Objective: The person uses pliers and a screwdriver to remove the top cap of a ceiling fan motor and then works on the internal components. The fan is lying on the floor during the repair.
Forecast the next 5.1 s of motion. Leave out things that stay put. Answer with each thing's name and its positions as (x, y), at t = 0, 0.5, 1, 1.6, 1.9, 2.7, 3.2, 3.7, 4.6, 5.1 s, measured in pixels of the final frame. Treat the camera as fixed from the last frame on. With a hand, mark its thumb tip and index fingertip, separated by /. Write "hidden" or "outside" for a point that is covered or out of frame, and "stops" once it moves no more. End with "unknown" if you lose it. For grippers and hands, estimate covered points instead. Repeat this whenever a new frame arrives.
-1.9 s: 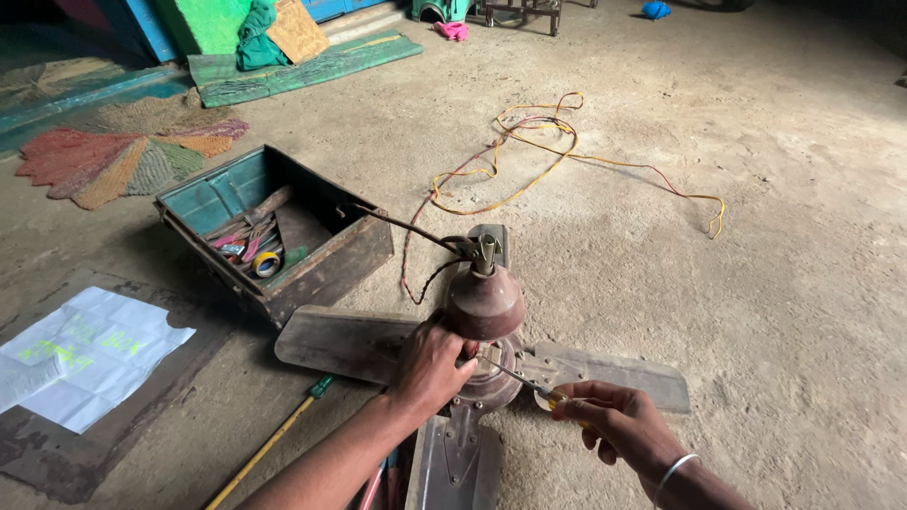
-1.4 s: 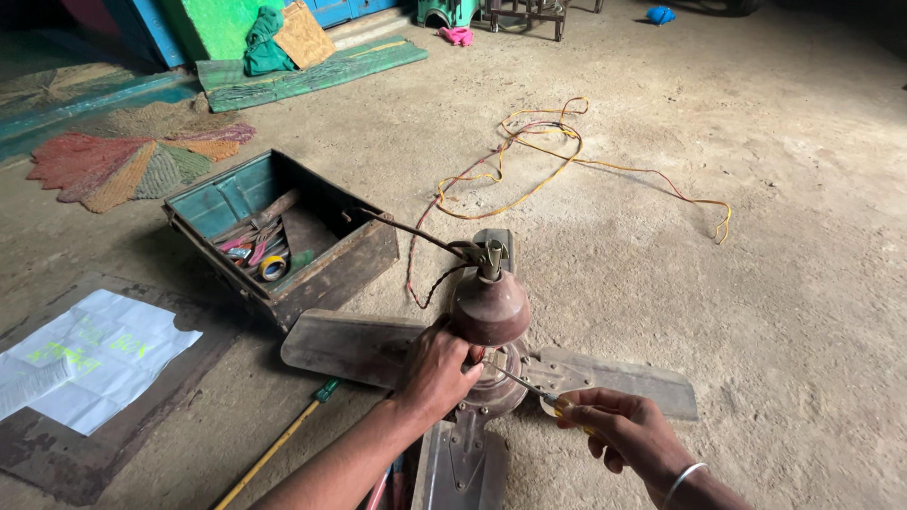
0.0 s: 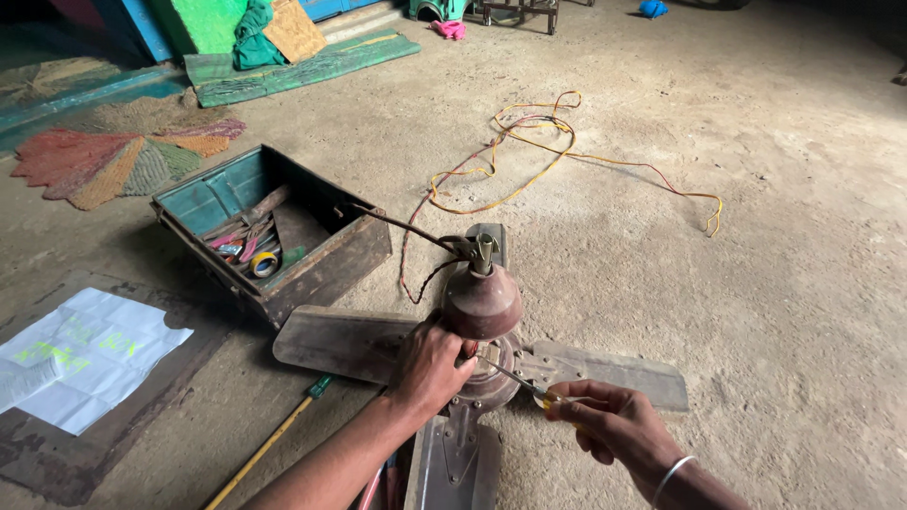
right hand: (561, 405)/(556, 396) (560, 406)/(556, 393) (566, 407)/(559, 387) (562, 410)/(554, 397) (567, 396)/(548, 416) (562, 398)/(547, 405) (556, 413)/(555, 389) (570, 399)/(547, 408) (563, 390)/(558, 397) (561, 401)/(555, 398)

